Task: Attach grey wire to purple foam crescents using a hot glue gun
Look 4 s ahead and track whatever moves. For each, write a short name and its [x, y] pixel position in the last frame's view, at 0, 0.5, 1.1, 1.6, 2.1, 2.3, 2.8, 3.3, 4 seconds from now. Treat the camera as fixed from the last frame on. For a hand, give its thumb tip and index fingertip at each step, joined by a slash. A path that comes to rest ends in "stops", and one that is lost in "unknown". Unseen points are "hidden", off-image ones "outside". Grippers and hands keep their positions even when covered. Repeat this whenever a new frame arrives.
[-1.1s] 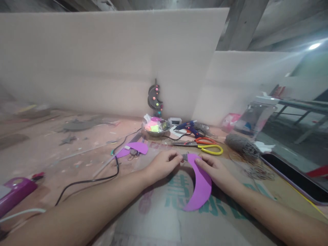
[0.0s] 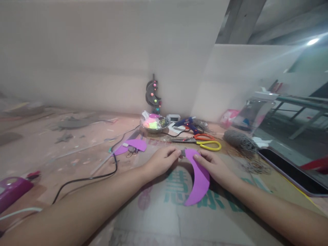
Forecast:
purple foam crescent: [201, 178] [203, 183] [202, 182] [201, 182] [201, 183] [200, 180] [200, 181] [201, 148] [189, 132]
grey wire strand: [183, 153] [184, 155] [184, 155] [182, 155] [182, 156] [181, 154] [182, 155] [180, 141] [180, 148]
left hand: [181, 151]/[178, 161] [185, 157]/[183, 162] [183, 153]/[181, 162] [179, 150]/[178, 156] [184, 154]/[179, 161] [182, 149]/[177, 160] [183, 152]/[177, 161] unknown
right hand: [192, 155]/[193, 161] [191, 157]/[196, 166] [191, 157]/[198, 165] [191, 156]/[197, 165] [191, 157]/[196, 165] [191, 157]/[196, 165] [191, 157]/[196, 165] [203, 149]/[203, 148] [197, 157]/[201, 152]

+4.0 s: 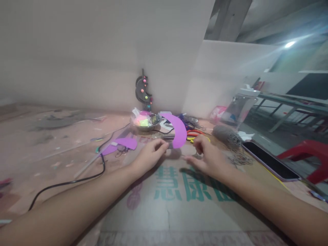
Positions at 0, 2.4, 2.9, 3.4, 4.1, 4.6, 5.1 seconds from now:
blue hot glue gun: [184, 120] [205, 140] [199, 152] stops
right hand: [187, 153]/[191, 148] [199, 145]/[199, 149] [194, 157]/[193, 153] [192, 157]/[192, 155] stops

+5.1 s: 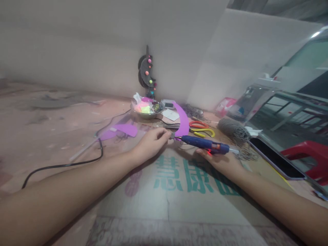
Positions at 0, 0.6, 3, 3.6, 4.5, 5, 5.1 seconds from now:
purple foam crescent: [184, 120] [185, 121] [186, 117] [167, 89] [193, 117] [200, 150] [202, 154]
blue hot glue gun: [204, 143] [206, 143] hidden [184, 108] stops
grey wire strand: [173, 135] [173, 137] [172, 133] [156, 107] [181, 146] [188, 150] [187, 152]
left hand: [171, 132]/[167, 142] [171, 134]/[168, 143] [171, 131]/[167, 141] [154, 108]/[162, 113] [178, 131]/[178, 140] [182, 149]/[176, 157] [182, 151]/[174, 160]

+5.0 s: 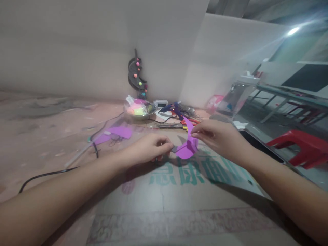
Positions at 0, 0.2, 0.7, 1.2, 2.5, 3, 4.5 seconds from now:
purple foam crescent: [190, 146] [192, 149] [202, 167] [198, 149] [185, 124] [186, 127] [184, 127]
grey wire strand: [179, 147] [179, 149] [180, 158] [171, 154] [171, 139] [171, 145] [172, 148]
left hand: [174, 146]/[169, 154] [173, 148]/[167, 157] [175, 160]/[166, 169] [172, 150]/[165, 158] [171, 138]/[165, 148] [175, 149]/[173, 147] unknown
right hand: [194, 133]/[193, 136] [198, 130]/[197, 132] [198, 128]/[197, 131] [182, 147]/[173, 137] [189, 137]/[186, 137] [183, 141]/[184, 147] [184, 140]/[183, 149]

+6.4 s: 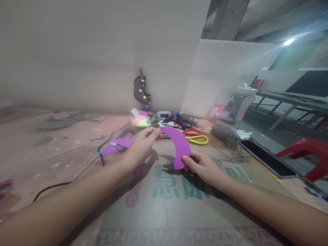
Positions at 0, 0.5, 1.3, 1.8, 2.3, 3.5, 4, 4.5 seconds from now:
purple foam crescent: [181, 143] [185, 139] [184, 140] [182, 140] [183, 138] [187, 137] [183, 139] [185, 135]
grey wire strand: [171, 164] [172, 158] [173, 160] [172, 158] [172, 158] [177, 158] [176, 158] [177, 155]
left hand: [160, 129]/[159, 138] [151, 124]/[152, 131] [178, 156]/[178, 149] [174, 147]/[173, 154] [170, 143]/[171, 148] [177, 157]/[176, 159] [177, 157]/[175, 161] [175, 153]/[174, 160]
right hand: [181, 157]/[183, 165] [183, 151]/[184, 159] [183, 154]/[185, 162] [183, 153]/[185, 163] [184, 152]/[185, 161] [179, 161]/[182, 167] [178, 163]/[179, 165] [183, 153]/[184, 157]

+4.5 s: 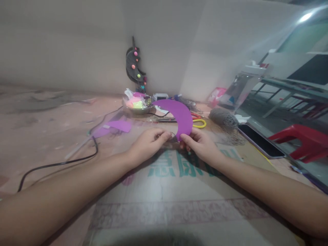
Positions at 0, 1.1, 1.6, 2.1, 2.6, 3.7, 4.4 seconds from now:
purple foam crescent: [183, 117] [187, 118] [188, 117] [183, 118] [184, 117] [187, 117] [182, 145]
left hand: [171, 135]/[170, 142] [174, 143]/[172, 148] [173, 143]/[171, 149] [172, 140]/[169, 146] [172, 141]/[169, 147] [173, 143]/[170, 148] [170, 133]/[168, 141]
right hand: [180, 135]/[181, 139] [176, 143]/[180, 148] [177, 139]/[181, 144] [176, 139]/[180, 143] [176, 139]/[180, 143] [178, 138]/[182, 142] [183, 136]/[179, 136]

